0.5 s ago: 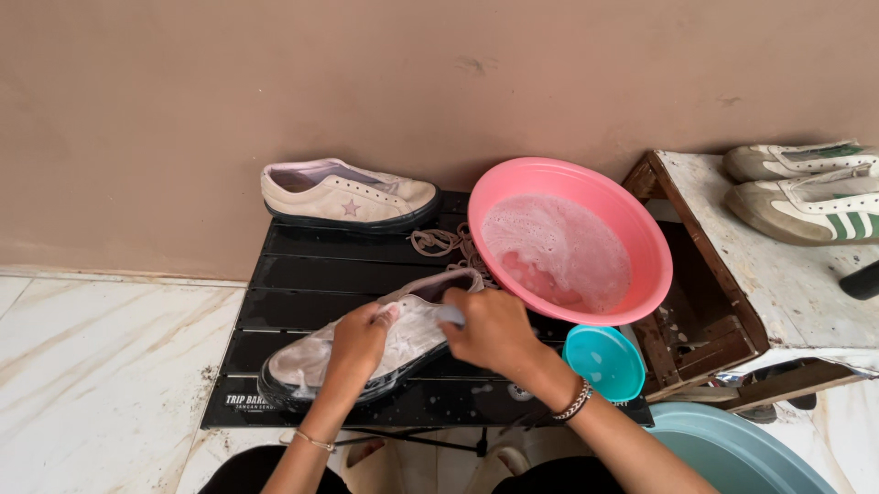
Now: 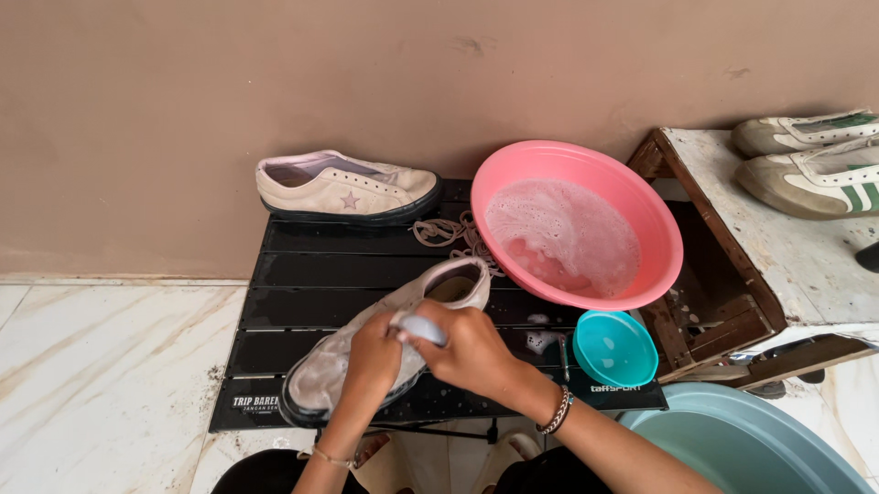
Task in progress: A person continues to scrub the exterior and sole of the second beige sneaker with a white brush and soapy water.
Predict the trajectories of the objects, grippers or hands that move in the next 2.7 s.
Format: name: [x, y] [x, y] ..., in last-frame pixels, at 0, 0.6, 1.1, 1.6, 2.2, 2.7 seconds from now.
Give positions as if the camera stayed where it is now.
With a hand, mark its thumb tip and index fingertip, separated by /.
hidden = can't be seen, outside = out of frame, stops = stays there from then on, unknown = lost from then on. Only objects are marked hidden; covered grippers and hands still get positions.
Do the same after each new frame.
white scrub brush: [420, 328] [435, 315] [464, 304] [437, 326] [431, 345] [448, 331]
right hand: [403, 339]/[407, 329] [424, 327]/[429, 316] [459, 312]/[464, 304] [425, 335]/[431, 329] [425, 356]/[427, 344] [448, 341]/[444, 328]

